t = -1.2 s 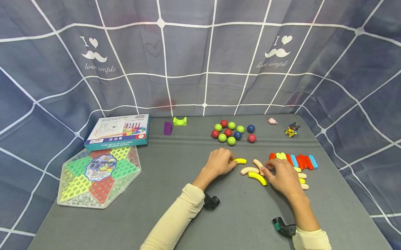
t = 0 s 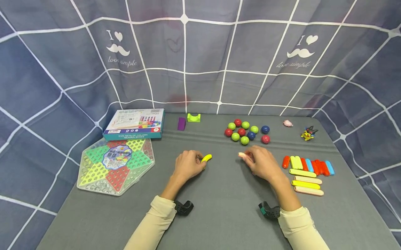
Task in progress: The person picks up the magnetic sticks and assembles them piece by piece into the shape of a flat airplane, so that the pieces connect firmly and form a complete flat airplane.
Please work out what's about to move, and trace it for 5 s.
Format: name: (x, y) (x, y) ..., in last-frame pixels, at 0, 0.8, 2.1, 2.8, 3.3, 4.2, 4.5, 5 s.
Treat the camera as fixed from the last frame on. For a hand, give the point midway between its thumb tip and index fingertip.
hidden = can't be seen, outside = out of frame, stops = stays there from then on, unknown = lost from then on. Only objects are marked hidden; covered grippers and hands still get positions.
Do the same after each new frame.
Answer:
yellow curved magnetic stick: (206, 158) (206, 160) (206, 174) (207, 179) stops
beige curved magnetic stick: (243, 156) (216, 156) (213, 160) stops
short red magnetic stick: (286, 162) (286, 162) (286, 162) (286, 162) (286, 161) (224, 160) (223, 161) (227, 160)
right hand: (243, 158) (215, 158) (216, 161) (252, 147) (288, 165) (222, 163) (222, 164) (225, 162)

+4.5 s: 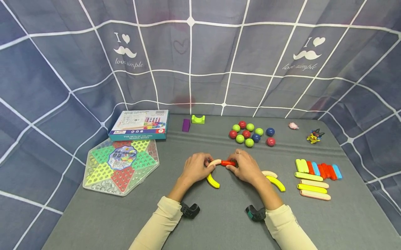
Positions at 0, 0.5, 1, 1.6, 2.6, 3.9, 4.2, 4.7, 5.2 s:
yellow curved magnetic stick: (212, 181) (211, 180) (211, 181) (209, 186) stops
green magnetic ball: (249, 143) (249, 143) (249, 143) (249, 143) (237, 162) (234, 166) stops
short lime magnetic stick: (300, 165) (300, 165) (300, 165) (300, 165) (300, 165) (298, 163) (297, 164) (281, 156) (249, 158)
right hand: (226, 166) (229, 164) (225, 165) (234, 151) (236, 164) (298, 159) (299, 166) (281, 159) (246, 154)

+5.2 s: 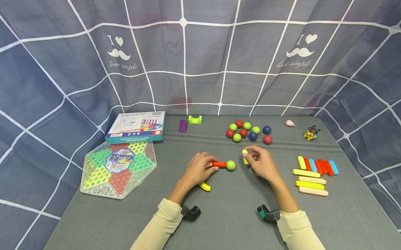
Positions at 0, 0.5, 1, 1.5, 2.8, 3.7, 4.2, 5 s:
short lime magnetic stick: (246, 156) (235, 151) (232, 154) stops
short lime magnetic stick: (301, 162) (301, 162) (301, 162) (301, 162) (247, 166) (241, 167) stops
green magnetic ball: (237, 138) (237, 138) (237, 138) (237, 138) (237, 138) (237, 138) (236, 140) (229, 145)
left hand: (217, 167) (226, 167) stops
right hand: (243, 153) (234, 147) (230, 151) (238, 148) (243, 167) (239, 141) (235, 141) (229, 146)

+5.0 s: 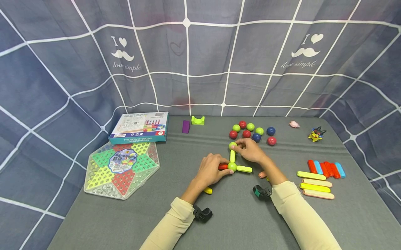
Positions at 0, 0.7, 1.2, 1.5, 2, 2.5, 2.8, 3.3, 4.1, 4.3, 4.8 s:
yellow curved magnetic stick: (207, 190) (208, 191) (208, 191) (207, 191) (205, 190) (203, 188) (201, 189) (199, 191) (197, 194) (198, 195) (200, 197)
green magnetic ball: (232, 167) (232, 167) (233, 167) (232, 167) (230, 166) (228, 164) (227, 165) (225, 168) stops
short lime magnetic stick: (232, 156) (232, 157) (233, 156) (232, 157) (230, 155) (227, 154) (227, 155) (224, 157) stops
short lime magnetic stick: (244, 169) (244, 168) (245, 168) (245, 169) (243, 167) (239, 166) (239, 167) (236, 169) stops
green magnetic ball: (232, 146) (232, 147) (232, 147) (232, 147) (230, 146) (227, 145) (226, 145) (225, 147) (223, 150) stops
red magnetic ball: (271, 141) (271, 141) (271, 141) (271, 141) (265, 148) (252, 166) (251, 168) (249, 170) (248, 173) stops
left hand: (231, 170) (231, 170) (231, 170) (231, 170) (229, 169) (226, 166) (225, 167) (225, 165) (229, 166) (226, 162) (222, 162)
right hand: (232, 147) (240, 145) (277, 151) (275, 142) (263, 149) (249, 170) (248, 172) (246, 175) (276, 162) (295, 163) (311, 164)

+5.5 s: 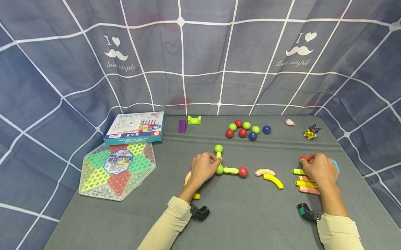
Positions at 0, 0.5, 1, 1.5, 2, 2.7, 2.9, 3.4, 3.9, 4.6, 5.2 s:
yellow curved magnetic stick: (196, 196) (193, 193) (191, 191) (193, 191) (196, 190) (196, 191) (196, 191) (196, 191) (193, 188) (192, 182) (195, 182)
beige curved magnetic stick: (187, 178) (190, 175) (192, 172) (195, 169) (197, 168) (197, 169) (197, 169) (197, 169) (196, 167) (191, 161) (191, 161)
short red magnetic stick: hidden (213, 169) (208, 168) (207, 168) (207, 168) (207, 168) (207, 168) (207, 168) (207, 168) (202, 159) (201, 159)
green magnetic ball: (219, 169) (219, 168) (218, 168) (219, 167) (219, 167) (219, 167) (219, 167) (219, 167) (219, 167) (213, 157) (212, 158)
short lime magnetic stick: (219, 158) (219, 158) (219, 157) (219, 156) (219, 156) (219, 156) (219, 156) (219, 156) (219, 156) (211, 147) (211, 148)
short lime magnetic stick: (231, 170) (231, 169) (230, 169) (231, 168) (231, 168) (231, 168) (231, 168) (231, 168) (230, 166) (222, 154) (222, 156)
green magnetic ball: (219, 149) (218, 148) (218, 148) (218, 147) (218, 147) (218, 147) (218, 147) (218, 147) (218, 147) (210, 139) (210, 139)
red magnetic ball: (243, 172) (243, 170) (244, 168) (232, 155) stops
short red magnetic stick: (305, 159) (285, 156) (231, 185) (219, 190) (212, 193) (213, 190) (212, 193) (209, 195) (206, 194) (204, 185) (206, 183)
left hand: (218, 162) (216, 162) (210, 169) (198, 200) (200, 199) (200, 200) (200, 200) (204, 200) (200, 197) (199, 190) (204, 187)
right hand: (306, 162) (283, 159) (229, 189) (213, 194) (206, 197) (211, 195) (213, 196) (209, 199) (230, 169) (224, 153) (253, 138)

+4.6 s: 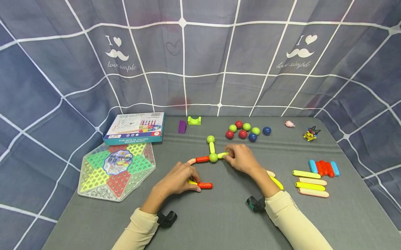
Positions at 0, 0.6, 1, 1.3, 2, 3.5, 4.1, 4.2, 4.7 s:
dark blue magnetic ball: (253, 138) (253, 138) (251, 146) (238, 161) (217, 183) (213, 184) stops
short light blue magnetic stick: (313, 166) (313, 166) (313, 166) (313, 166) (313, 166) (313, 166) (310, 163) (309, 163) (252, 172)
left hand: (199, 191) (204, 188) (204, 188) (203, 187) (206, 187) (207, 188) stops
right hand: (224, 154) (253, 139) (250, 146) (237, 163) (217, 186) (259, 161) (312, 164) (310, 164) (247, 175)

